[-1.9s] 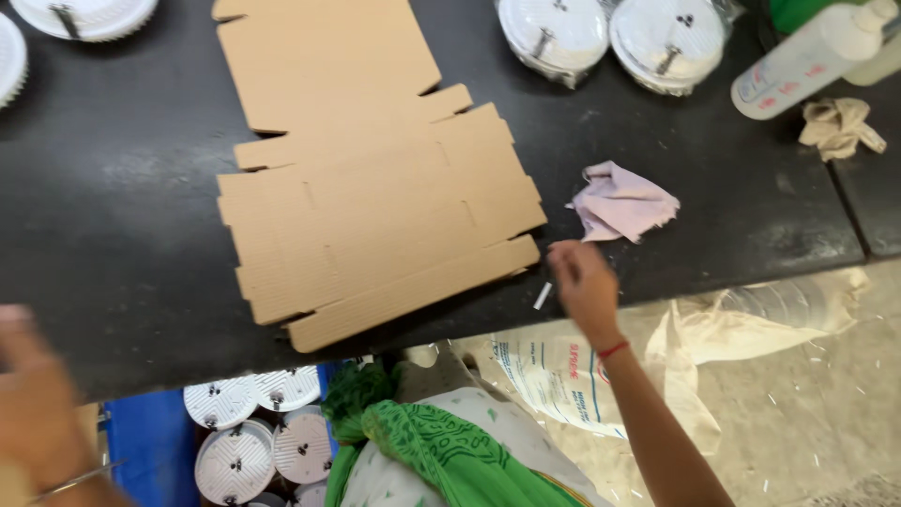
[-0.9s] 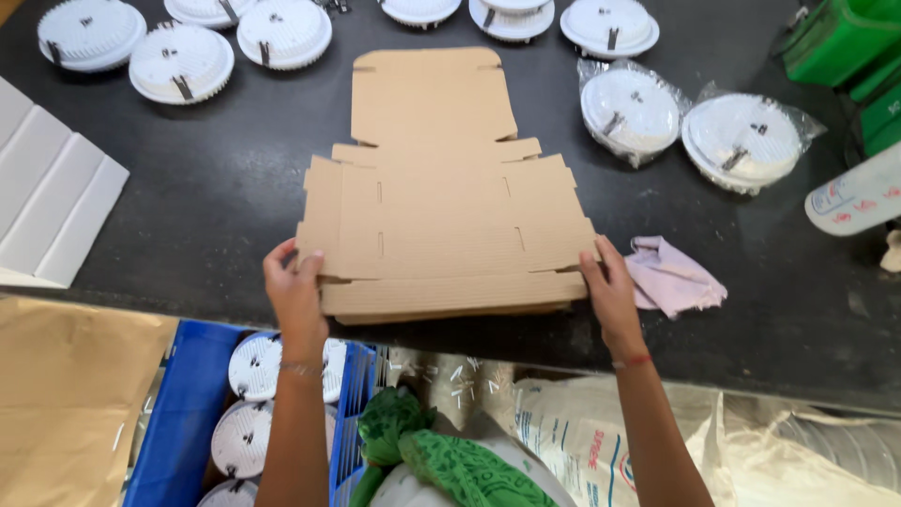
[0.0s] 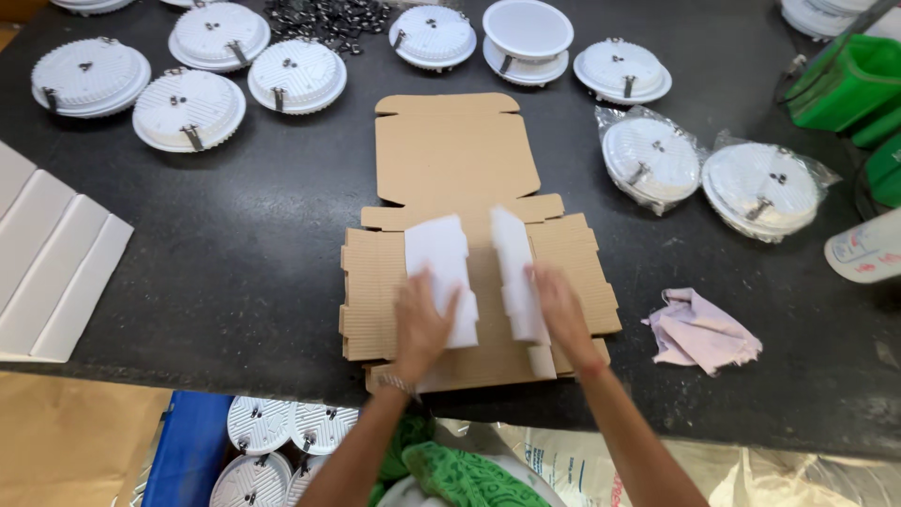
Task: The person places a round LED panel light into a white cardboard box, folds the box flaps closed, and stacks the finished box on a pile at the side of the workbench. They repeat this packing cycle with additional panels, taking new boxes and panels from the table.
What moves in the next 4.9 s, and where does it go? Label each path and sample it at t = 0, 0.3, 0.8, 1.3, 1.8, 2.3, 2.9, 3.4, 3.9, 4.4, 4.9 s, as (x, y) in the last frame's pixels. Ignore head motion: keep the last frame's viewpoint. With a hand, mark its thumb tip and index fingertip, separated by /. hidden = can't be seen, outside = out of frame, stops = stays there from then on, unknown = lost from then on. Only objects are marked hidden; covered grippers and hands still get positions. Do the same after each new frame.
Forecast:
white and brown folding cardboard box: (476, 275) (483, 282) (478, 277) (475, 277) (476, 275) (477, 273) (479, 252) (482, 247) (495, 248) (481, 235) (496, 220)
left hand: (460, 292)/(426, 266) (415, 221)/(410, 229) (446, 249)/(438, 227) (414, 198)/(421, 213) (331, 315)/(344, 317) (435, 380)/(434, 345) (383, 201)/(396, 193) (385, 195)/(413, 212) (446, 235)/(428, 224) (419, 241)/(394, 224) (510, 308)/(485, 273)
right hand: (537, 271)/(522, 270) (535, 224)/(533, 228) (518, 251)/(526, 222) (532, 205)/(527, 225) (634, 308)/(603, 314) (501, 420)/(497, 391) (510, 339)/(494, 333) (508, 342)/(494, 337) (481, 354)/(465, 342) (448, 338)/(457, 306) (515, 306)/(516, 293)

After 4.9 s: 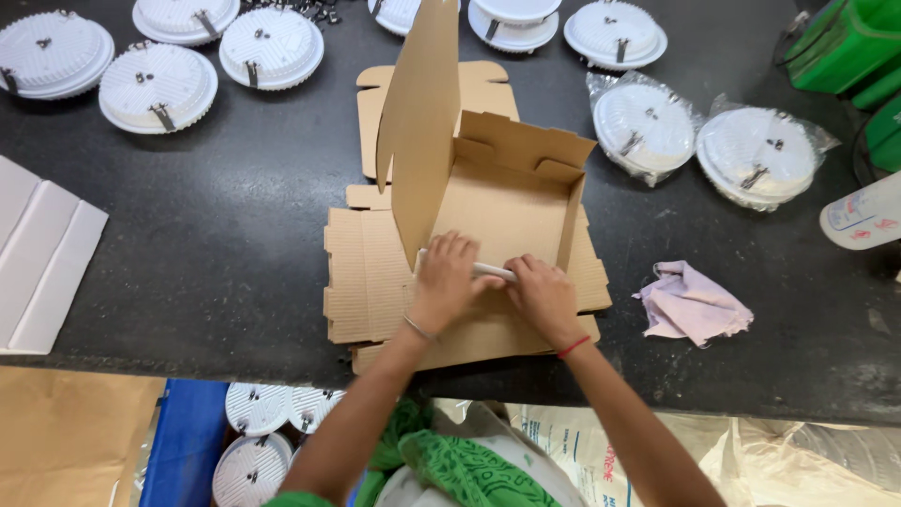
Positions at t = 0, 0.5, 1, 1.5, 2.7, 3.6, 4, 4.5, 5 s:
white and brown folding cardboard box: (486, 197) (479, 195) (469, 219) (488, 218) (482, 220) (429, 220) (454, 224) (460, 200) (464, 200)
round LED panel in plastic wrap: (643, 124) (643, 124) (643, 124) (643, 124) (643, 124) (633, 127) (642, 191) (458, 242) (458, 248)
left hand: (501, 286)/(475, 252) (443, 264)/(437, 248) (451, 310)/(454, 295) (500, 328)/(478, 319) (490, 292)/(471, 291) (461, 333)/(449, 290) (412, 304)/(398, 280) (365, 251)/(355, 240) (377, 82)/(364, 69)
right hand: (506, 284)/(508, 271) (469, 310)/(481, 290) (560, 259)/(548, 251) (563, 286)/(540, 271) (501, 291)/(504, 272) (590, 157)/(604, 137) (679, 177)/(675, 156) (463, 297)/(460, 264) (570, 109)/(587, 99)

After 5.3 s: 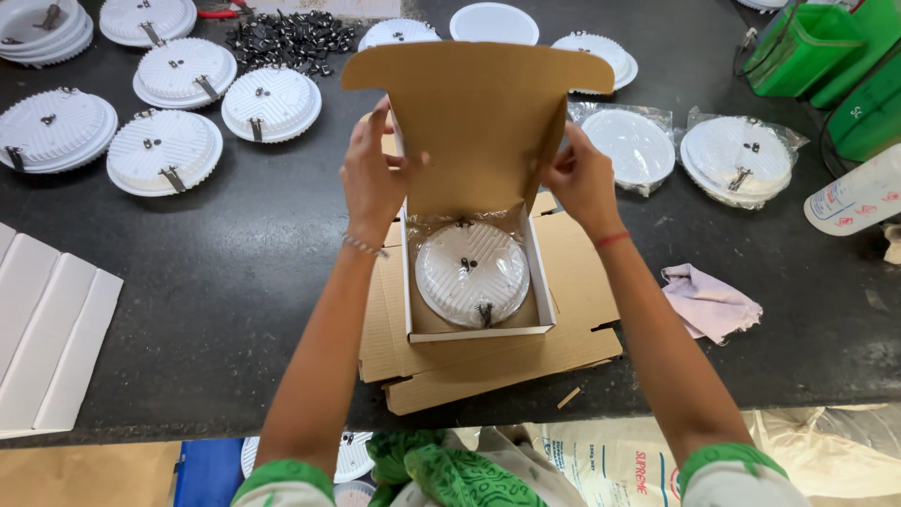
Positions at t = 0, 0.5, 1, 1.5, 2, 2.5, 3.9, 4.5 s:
white and brown folding cardboard box: (472, 232) (472, 287) (484, 265) (482, 211) (481, 206) (491, 206) (485, 214) (492, 300)
left hand: (412, 154)/(387, 107) (401, 351)/(405, 307) (416, 317)/(393, 263) (410, 199)/(389, 178) (403, 143)/(394, 143) (413, 151)/(399, 148) (413, 218)/(401, 209) (404, 406)/(407, 385)
right hand: (543, 168)/(556, 132) (551, 342)/(537, 286) (572, 292)/(566, 249) (580, 181)/(570, 153) (576, 142)/(571, 132) (580, 159)/(577, 137) (573, 202)/(570, 185) (580, 274)/(548, 284)

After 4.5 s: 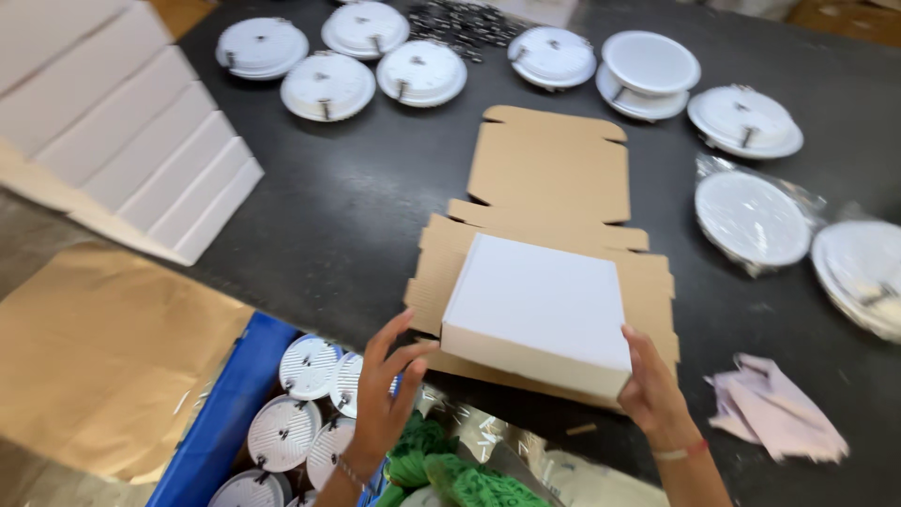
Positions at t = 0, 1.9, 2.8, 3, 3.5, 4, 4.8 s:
white and brown folding cardboard box: (542, 268) (533, 273) (525, 272) (521, 276) (555, 274) (553, 276) (553, 285)
right hand: (636, 321)/(599, 319) (584, 357)/(582, 335) (668, 389)/(682, 375) (639, 349)/(665, 340) (698, 355)/(699, 338) (610, 352)/(622, 330) (622, 252)/(614, 251)

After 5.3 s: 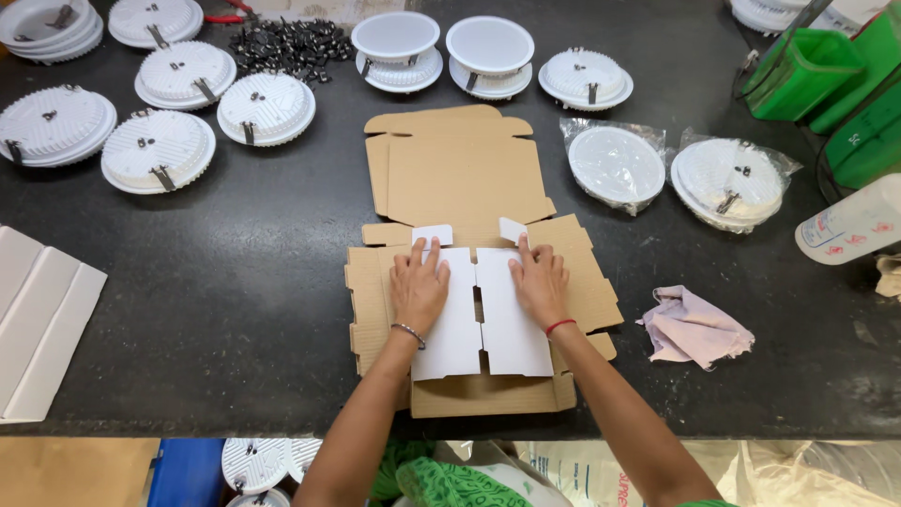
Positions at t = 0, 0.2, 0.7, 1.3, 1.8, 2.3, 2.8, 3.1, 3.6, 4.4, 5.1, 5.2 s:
white and brown folding cardboard box: (479, 289) (478, 292) (474, 289) (476, 278) (477, 285) (482, 274) (484, 269) (492, 272) (494, 270) (492, 235) (480, 239) (475, 235)
left hand: (445, 263)/(436, 239) (452, 260)/(444, 246) (405, 206)/(422, 223) (450, 439)/(433, 395) (438, 379)/(431, 352) (359, 235)/(382, 228) (385, 226)/(415, 238) (412, 243)/(400, 235) (433, 271)/(409, 255) (506, 325)/(480, 303) (416, 257)/(420, 231) (452, 287)/(451, 269)
right hand: (510, 263)/(521, 234) (502, 260)/(510, 239) (543, 201)/(524, 233) (546, 436)/(545, 407) (505, 437)/(497, 394) (526, 365)/(515, 358) (529, 370)/(515, 364) (519, 380)/(468, 361) (504, 383)/(500, 348) (517, 328)/(520, 317) (549, 309)/(522, 284) (581, 293)/(554, 264)

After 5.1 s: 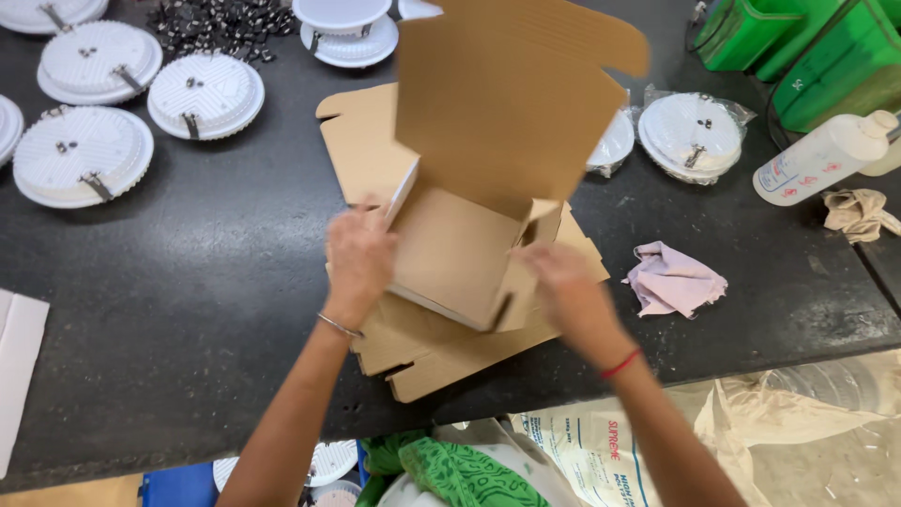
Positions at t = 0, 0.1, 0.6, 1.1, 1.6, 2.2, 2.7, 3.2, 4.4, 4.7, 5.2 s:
white and brown folding cardboard box: (465, 218) (460, 214) (439, 209) (429, 202) (427, 202) (429, 215) (418, 218) (407, 228) (445, 224) (452, 227) (452, 221)
round LED panel in plastic wrap: (608, 138) (608, 138) (608, 138) (608, 138) (608, 138) (608, 138) (608, 138) (608, 138) (470, 246) (464, 271) (464, 271)
left hand: (398, 244)/(399, 216) (440, 270)/(436, 252) (457, 314)/(440, 293) (441, 289)/(426, 288) (429, 266)/(424, 255) (464, 292)/(436, 302) (454, 289)/(439, 292) (489, 277)/(463, 245) (392, 282)/(388, 272) (354, 237)/(316, 214) (365, 142)/(341, 124)
right hand: (540, 281)/(512, 259) (570, 261)/(540, 235) (521, 263)/(498, 246) (498, 248)/(480, 249) (469, 249)/(455, 239) (466, 288)/(477, 263) (462, 294)/(466, 270) (503, 229)/(501, 216) (528, 249)/(519, 227) (536, 243)/(535, 228) (519, 138)/(530, 127)

